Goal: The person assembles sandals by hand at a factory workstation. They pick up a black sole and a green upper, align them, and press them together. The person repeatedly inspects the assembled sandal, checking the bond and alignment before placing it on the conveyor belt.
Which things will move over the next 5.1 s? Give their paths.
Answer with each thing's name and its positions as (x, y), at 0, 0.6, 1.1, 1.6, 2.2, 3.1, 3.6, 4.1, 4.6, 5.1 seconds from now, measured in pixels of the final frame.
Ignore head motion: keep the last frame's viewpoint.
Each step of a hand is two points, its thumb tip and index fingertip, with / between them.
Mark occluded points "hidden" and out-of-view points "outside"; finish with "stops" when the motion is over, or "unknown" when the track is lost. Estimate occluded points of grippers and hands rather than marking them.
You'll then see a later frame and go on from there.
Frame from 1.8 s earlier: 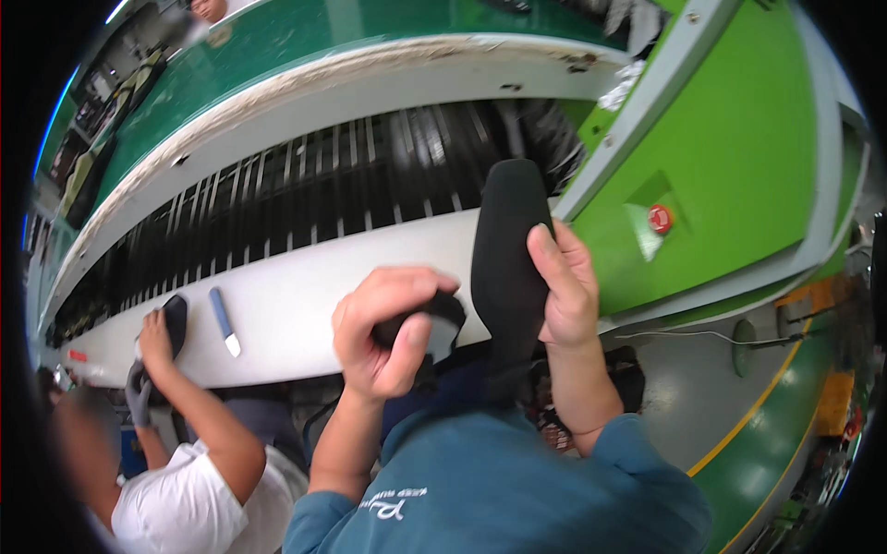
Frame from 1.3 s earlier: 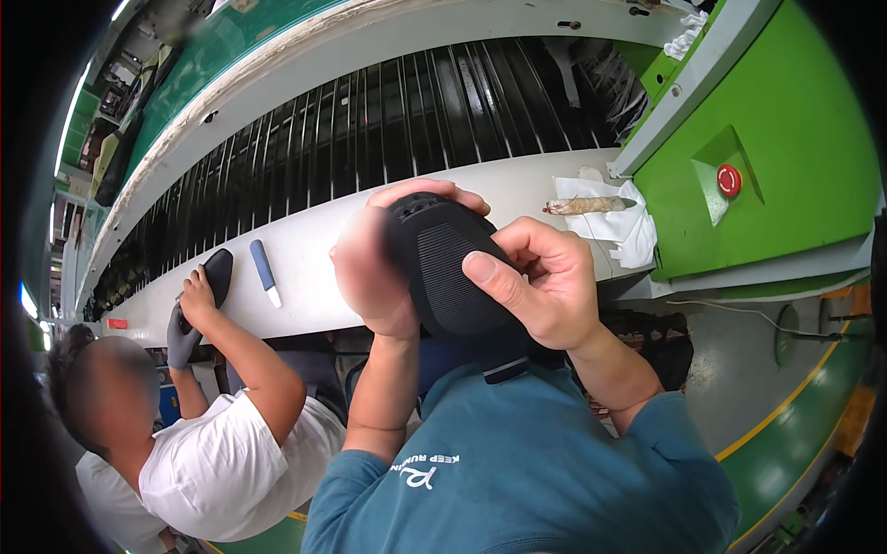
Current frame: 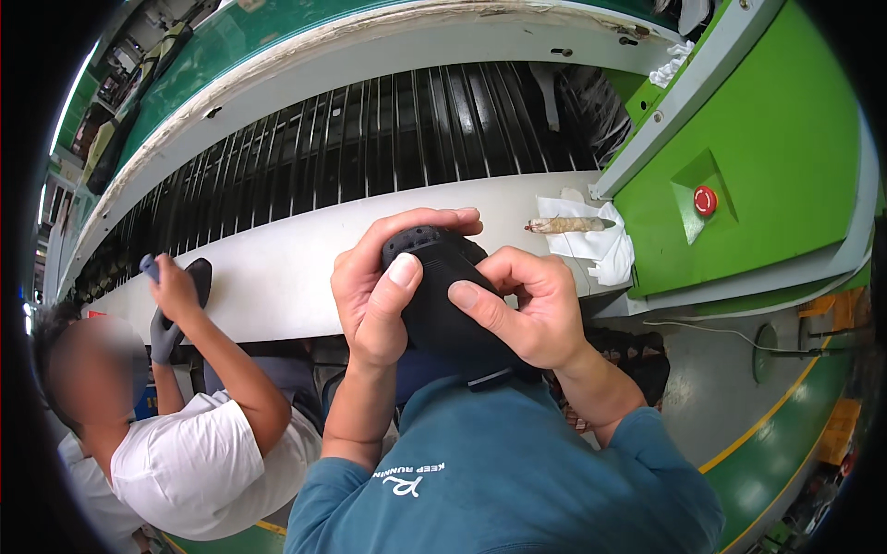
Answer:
black shoe sole: (452, 316) (486, 313) (476, 336) (486, 317) (485, 314) (489, 300) (485, 227) (494, 215) (511, 218) (509, 223)
black dotted shoe upper on green last: (416, 247) (439, 268) (444, 270) (439, 259) (438, 281) (439, 268) (448, 237) (458, 250) (473, 254) (470, 242)
left hand: (423, 265)/(450, 212) (221, 332)/(265, 140) (479, 276)/(493, 233) (470, 314)/(458, 204) (174, 399)/(220, 168) (292, 122)/(326, 65) (400, 178)/(455, 156) (427, 161)/(466, 146) (447, 159)/(475, 144) (440, 167)/(465, 144)
right hand: (458, 290)/(469, 295) (492, 286)/(502, 288) (484, 307)/(493, 300) (487, 287)/(495, 285) (491, 297)/(502, 290) (501, 281)/(510, 278) (460, 176)/(486, 181) (474, 153)/(498, 167) (488, 149)/(505, 158) (480, 194)/(495, 160)

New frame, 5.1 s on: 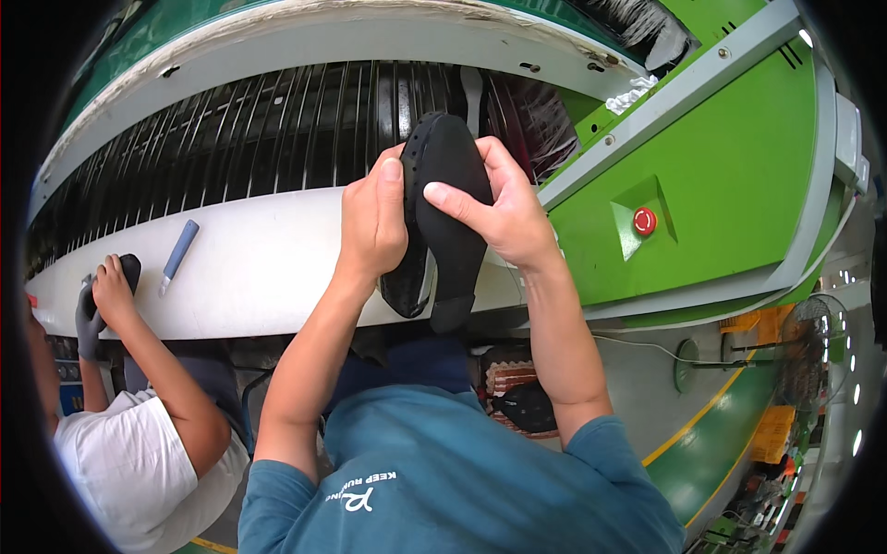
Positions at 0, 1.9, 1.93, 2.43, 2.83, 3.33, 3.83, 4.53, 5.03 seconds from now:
black shoe sole: (453, 226) (412, 313) (420, 310) (428, 305) (419, 312) (424, 345) (327, 273) (389, 256) (418, 303)
black dotted shoe upper on green last: (412, 242) (355, 268) (363, 263) (393, 257) (387, 267) (390, 285) (338, 233) (321, 235) (338, 265)
left hand: (393, 162)/(418, 143) (396, 260)/(389, 230) (406, 257)/(402, 227) (430, 269)/(445, 226) (402, 283)/(421, 237) (417, 296)/(425, 252) (230, 222)/(259, 208) (307, 209)/(282, 183) (378, 256)/(321, 186)
right hand: (429, 194)/(447, 163) (419, 276)/(441, 289) (427, 273)/(445, 287) (449, 279)/(457, 292) (436, 288)/(449, 298) (440, 297)/(454, 304) (394, 315)/(387, 277) (347, 276)/(369, 209) (383, 296)/(415, 285)

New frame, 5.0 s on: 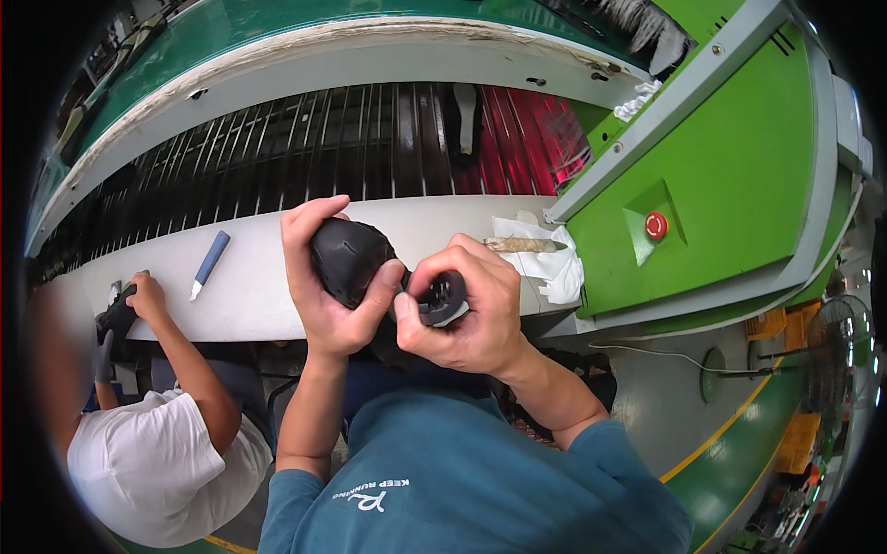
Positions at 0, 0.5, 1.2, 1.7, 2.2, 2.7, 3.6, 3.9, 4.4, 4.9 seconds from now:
black shoe sole: (432, 307) (395, 349) (406, 357) (408, 374) (397, 363) (365, 277) (364, 331) (370, 322) (376, 326) (381, 325)
black dotted shoe upper on green last: (358, 273) (359, 292) (385, 291) (385, 306) (374, 292) (352, 249) (338, 307) (345, 299) (366, 297) (373, 293)
left hand: (395, 265)/(341, 200) (380, 292)/(370, 234) (342, 260)/(410, 253) (384, 351)/(404, 262) (398, 330)/(387, 255) (304, 256)/(296, 225) (316, 338)/(302, 301) (321, 332)/(301, 293) (344, 316)/(297, 295) (340, 314)/(294, 296)
right hand: (400, 302)/(429, 291) (393, 316)/(404, 288) (413, 314)/(431, 298) (411, 336)/(433, 318) (400, 329)/(423, 311) (340, 252)/(341, 238) (337, 329)/(348, 323) (348, 324)/(350, 309) (396, 316)/(402, 302) (407, 306)/(407, 262)

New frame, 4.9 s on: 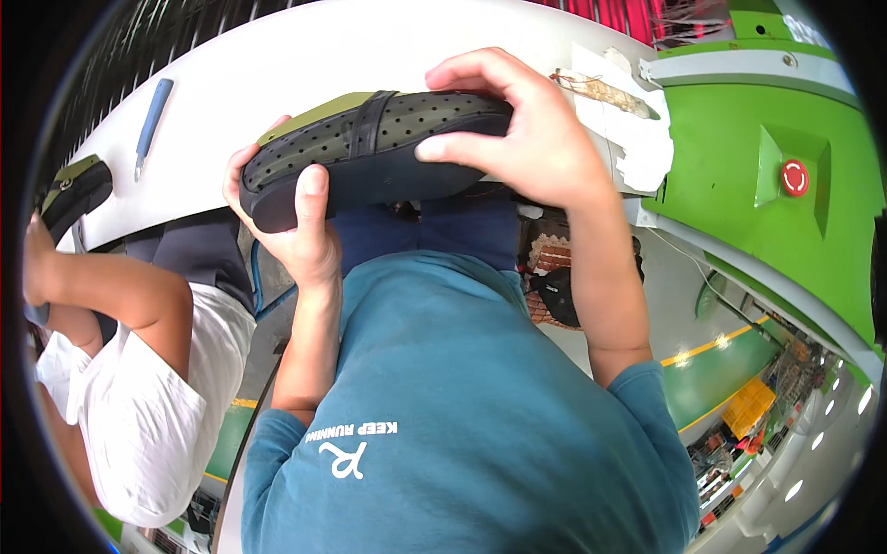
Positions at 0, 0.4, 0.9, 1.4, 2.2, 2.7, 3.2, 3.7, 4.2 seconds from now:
black shoe sole: (381, 180) (389, 172) (405, 87) (396, 157) (400, 160) (399, 132) (413, 140) (400, 95) (408, 104)
black dotted shoe upper on green last: (371, 129) (376, 121) (367, 68) (386, 120) (389, 117) (419, 94) (432, 97) (397, 53) (411, 66)
left hand: (315, 166)/(248, 143) (303, 157)/(245, 132) (399, 178)/(347, 106) (375, 191)/(346, 118) (365, 179)/(343, 120) (365, 144)/(356, 81) (397, 131)/(392, 82) (386, 120)/(365, 46) (401, 122)/(376, 52)
right hand: (427, 152)/(435, 83) (450, 138)/(452, 94) (404, 147)/(514, 30) (398, 168)/(421, 124) (391, 154)/(429, 106) (435, 132)/(482, 106) (431, 136)/(468, 79) (443, 110)/(451, 46) (432, 122)/(420, 85)

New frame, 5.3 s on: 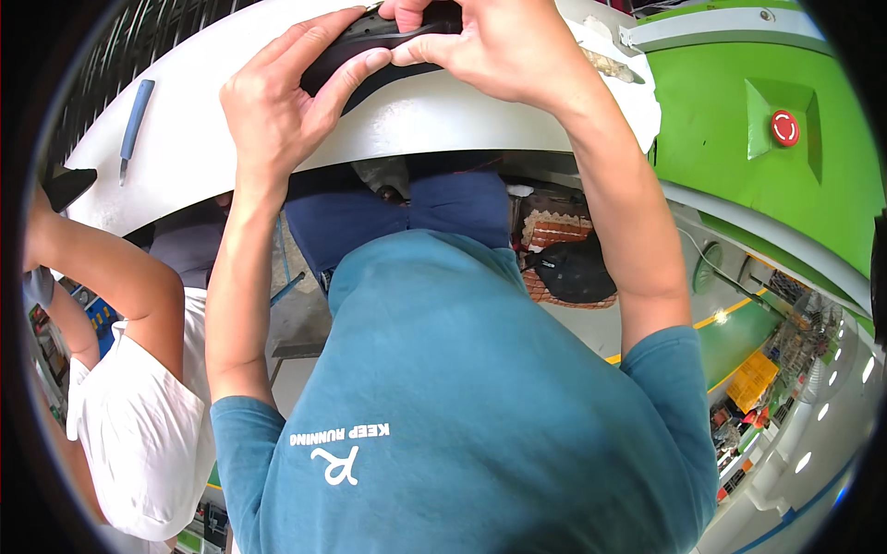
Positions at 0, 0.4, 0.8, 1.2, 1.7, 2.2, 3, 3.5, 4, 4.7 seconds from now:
black shoe sole: (388, 69) (404, 71) (416, 90) (426, 95) (429, 95) (421, 70) (464, 33) (531, 157) (580, 135) (422, 208)
black dotted shoe upper on green last: (381, 28) (396, 37) (414, 53) (428, 63) (432, 61) (429, 37) outside (530, 94) (557, 68) (427, 130)
left hand: (383, 55)/(369, 8) (384, 61)/(374, 19) (395, 76)/(390, 46) (396, 95)/(376, 56) (399, 93)/(366, 69) (393, 64)/(356, 42) (445, 70)/outside (487, 191)/outside (614, 138)/(620, 24) (289, 286)/(409, 2)
right hand: (411, 47)/(426, 18) (424, 60)/(438, 33) (438, 79)/(457, 55) (445, 95)/(462, 57) (460, 99)/(482, 60) (454, 73)/(475, 45) (490, 14)/outside (531, 146)/(490, 20) (566, 117)/(541, 36) (423, 229)/(405, 56)

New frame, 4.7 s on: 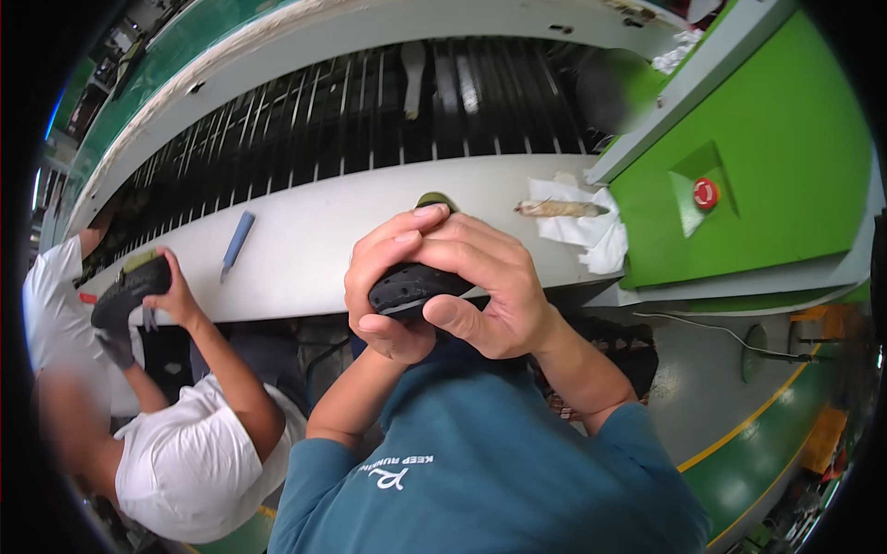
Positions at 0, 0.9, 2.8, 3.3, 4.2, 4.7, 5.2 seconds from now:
black shoe sole: (420, 313) (413, 334) (405, 387) (426, 367) (456, 208) (465, 177) (464, 226)
black dotted shoe upper on green last: (420, 284) (410, 308) (413, 282) (424, 299) (439, 156) (430, 140) (454, 176)
left hand: (368, 335)/(411, 231) (392, 362)/(387, 268) (403, 399)/(409, 334) (413, 387)/(424, 296) (397, 173)/(438, 119) (380, 131)/(446, 103) (441, 191)/(466, 119)
right hand: (418, 319)/(412, 254) (407, 341)/(400, 289) (408, 394)/(396, 344) (422, 392)/(420, 321) (477, 151)/(437, 142) (499, 93)/(460, 100) (459, 192)/(449, 155)

